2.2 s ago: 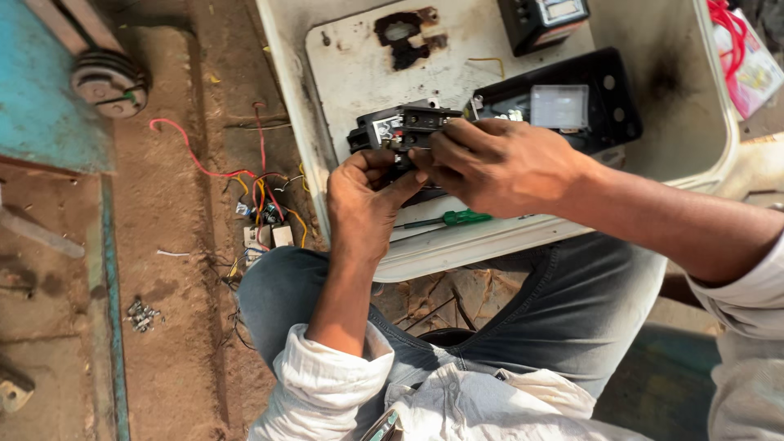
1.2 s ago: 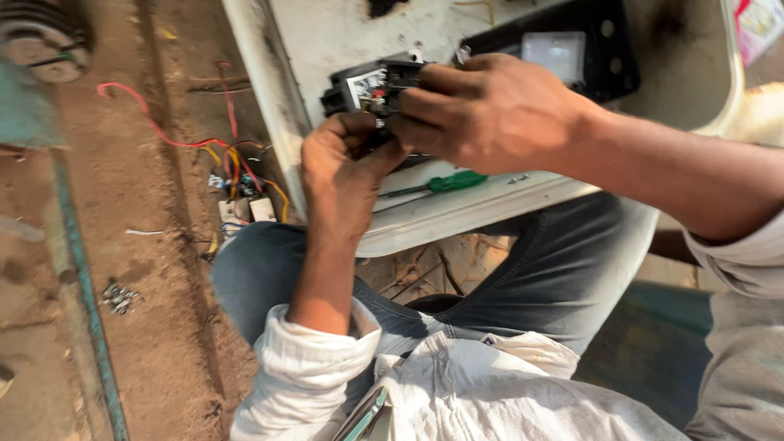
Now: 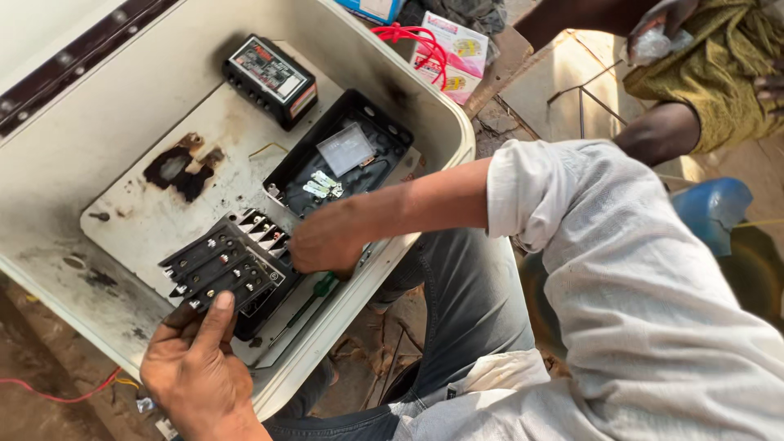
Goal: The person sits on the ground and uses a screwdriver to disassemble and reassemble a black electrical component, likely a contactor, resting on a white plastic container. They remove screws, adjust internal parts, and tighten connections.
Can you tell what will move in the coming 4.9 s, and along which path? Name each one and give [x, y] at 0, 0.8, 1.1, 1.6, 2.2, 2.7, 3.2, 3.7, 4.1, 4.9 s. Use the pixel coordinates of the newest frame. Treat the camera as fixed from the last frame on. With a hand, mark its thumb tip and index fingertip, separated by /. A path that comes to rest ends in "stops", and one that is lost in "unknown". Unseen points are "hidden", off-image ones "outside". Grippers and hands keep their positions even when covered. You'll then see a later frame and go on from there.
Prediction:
black contactor block: [218, 269] [211, 266] [221, 264] [219, 270] [220, 274] [222, 272] [229, 268] [229, 265] [235, 263] [262, 257]
green-handled screwdriver: [311, 300] [286, 196] [288, 212] [288, 213] [291, 223] [278, 245] [277, 249] [291, 242] [287, 240] [348, 244]
left hand: [224, 301]/[203, 300] [222, 299]/[203, 295] [229, 291]/[210, 287] [226, 294]/[210, 291] [222, 300]/[216, 303] [223, 300]/[216, 301] [236, 299]/[220, 299] [235, 298]/[218, 292] [238, 297]/[222, 289] [257, 284]/[236, 285]
right hand: [322, 273]/[334, 256] [311, 192]/[319, 157] [319, 187]/[333, 149] [331, 190]/[353, 152] [340, 195]/[373, 152] [326, 222]/[336, 181] [326, 237]/[360, 156] [354, 209]/[390, 128] [359, 199]/[377, 127] [359, 246]/[410, 228]

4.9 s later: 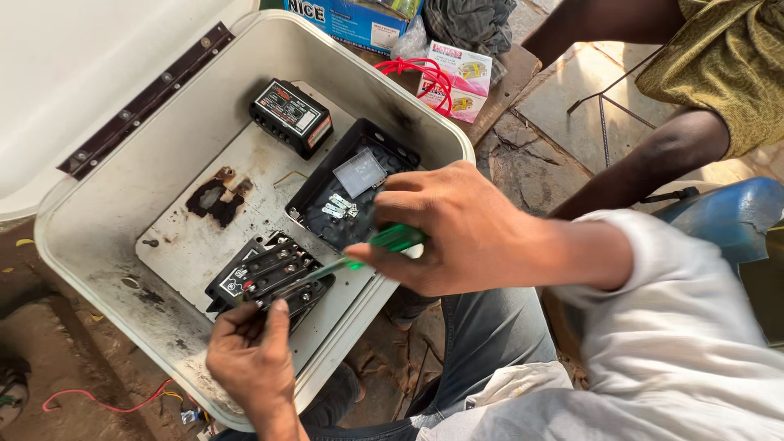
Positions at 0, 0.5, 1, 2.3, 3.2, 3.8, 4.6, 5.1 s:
black contactor block: [282, 277] [273, 275] [271, 277] [276, 278] [273, 275] [242, 291] [238, 276] [232, 280]
green-handled screwdriver: [352, 260] [381, 275] [373, 275] [371, 269] [370, 267] [336, 236] [327, 146] [317, 190]
left hand: [279, 302]/[261, 304] [294, 296]/[271, 293] [293, 297]/[269, 296] [290, 299]/[266, 296] [290, 293]/[265, 293] [249, 305]/[225, 302] [248, 304]/[242, 309] [244, 303]/[223, 296]
right hand: [360, 261]/[406, 241] [387, 266]/[430, 281] [379, 285]/[390, 274] [393, 271]/[423, 264] [380, 281]/[404, 273] [363, 268]/[371, 244] [336, 169]/[347, 164] [331, 195]/[325, 182]

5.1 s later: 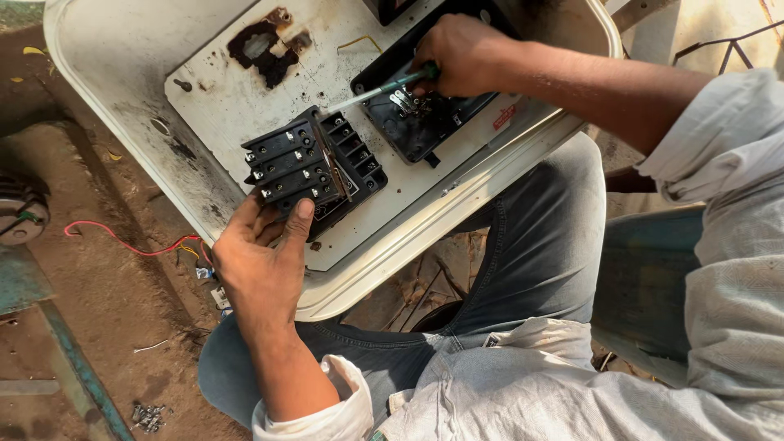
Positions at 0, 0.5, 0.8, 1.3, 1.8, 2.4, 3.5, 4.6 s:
green-handled screwdriver: [402, 82] [390, 41] [354, 71] [433, 86] [426, 76] [435, 56] [263, 199] [278, 142]
left hand: [309, 200]/[282, 183] [250, 196]/[220, 189] [247, 189]/[222, 184] [250, 186]/[224, 181] [235, 195]/[216, 186] [207, 209]/[199, 194] [273, 219]/[275, 207] [269, 204]/[262, 210]
right hand: [416, 93]/[414, 75] [403, 81]/[398, 67] [380, 82]/[378, 73] [457, 91]/[469, 70] [456, 87]/[463, 69] [464, 73]/[484, 48] [310, 243]/[311, 224] [324, 214]/[313, 161]

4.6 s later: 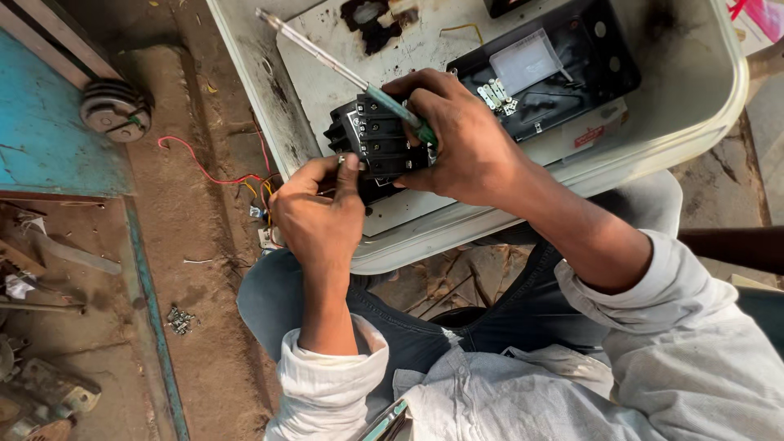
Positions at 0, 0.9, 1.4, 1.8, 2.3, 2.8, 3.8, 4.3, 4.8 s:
black contactor block: [386, 141] [379, 138] [382, 130] [369, 121] [351, 127] [326, 140] [337, 156] [382, 136] [385, 123]
green-handled screwdriver: [380, 98] [372, 119] [368, 109] outside [449, 98] [438, 110] [452, 65] [473, 66] [402, 140]
left hand: [351, 156]/[341, 161] [356, 155]/[384, 161] [382, 175]/[377, 165] [377, 158]/[376, 158] [367, 158]/[361, 159] [355, 178]/[351, 170] [357, 189]/[340, 208] [388, 174]/[381, 185] [398, 174]/[386, 164]
right hand: [400, 180]/[407, 125] [392, 177]/[423, 146] [392, 174]/[415, 138] [501, 36]/[525, 5] [474, 95]/[454, 81] [461, 98]/[458, 89] [430, 118]/[413, 120] [434, 115]/[426, 109] [398, 165]/[390, 154]

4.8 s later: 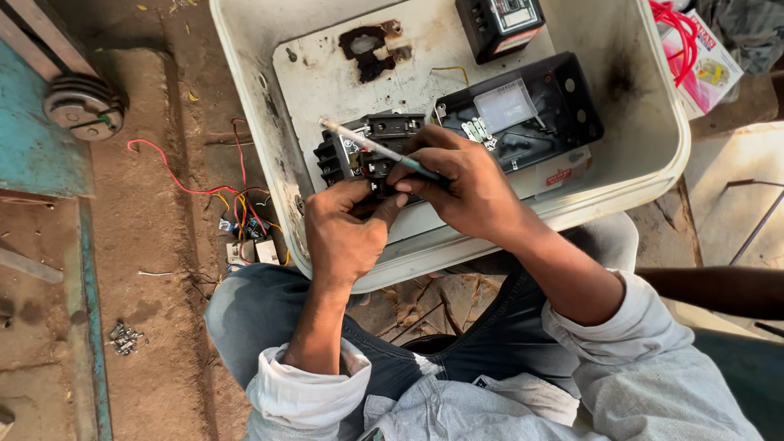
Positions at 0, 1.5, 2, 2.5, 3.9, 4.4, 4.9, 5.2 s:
black contactor block: [386, 147] [391, 155] [391, 151] [394, 154] [353, 162] [385, 180] [414, 174] [405, 172]
green-handled screwdriver: [410, 164] [562, 131] [525, 152] [494, 191] [580, 228] [544, 250] [527, 243] [522, 239]
left hand: [401, 196]/[390, 185] [396, 192]/[383, 207] [396, 192]/[388, 197] [398, 193]/[391, 192] [354, 194]/[349, 185] [384, 208]/[373, 197] [414, 206]/[396, 197] [412, 204]/[388, 195]
right hand: [403, 187]/[397, 175] [579, 142]/[652, 107] [550, 139]/[635, 127] [534, 230]/[674, 124] [556, 275]/[630, 189] [578, 291]/[574, 239] [562, 254]/[601, 259] [545, 275]/[572, 240]

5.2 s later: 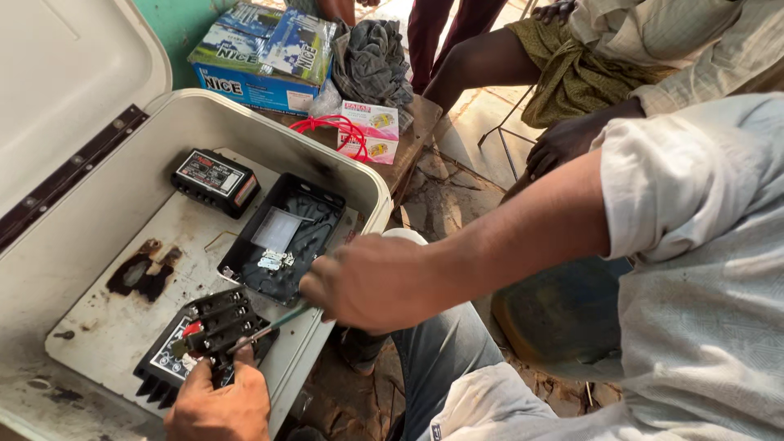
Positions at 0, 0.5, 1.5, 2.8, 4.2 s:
black contactor block: [220, 328] [226, 328] [196, 333] [184, 353] [183, 374]
green-handled screwdriver: [294, 315] [300, 315] [257, 200] [235, 230] [90, 353]
left hand: [248, 343]/[224, 355] [250, 346]/[227, 347] [202, 375]/[185, 354] [228, 369]/[135, 358] [132, 391]/[130, 386]
right hand: [330, 321]/[327, 284] [354, 320]/[347, 283] [276, 211]/[280, 200] [252, 261]/[256, 260] [116, 392]/[152, 369]

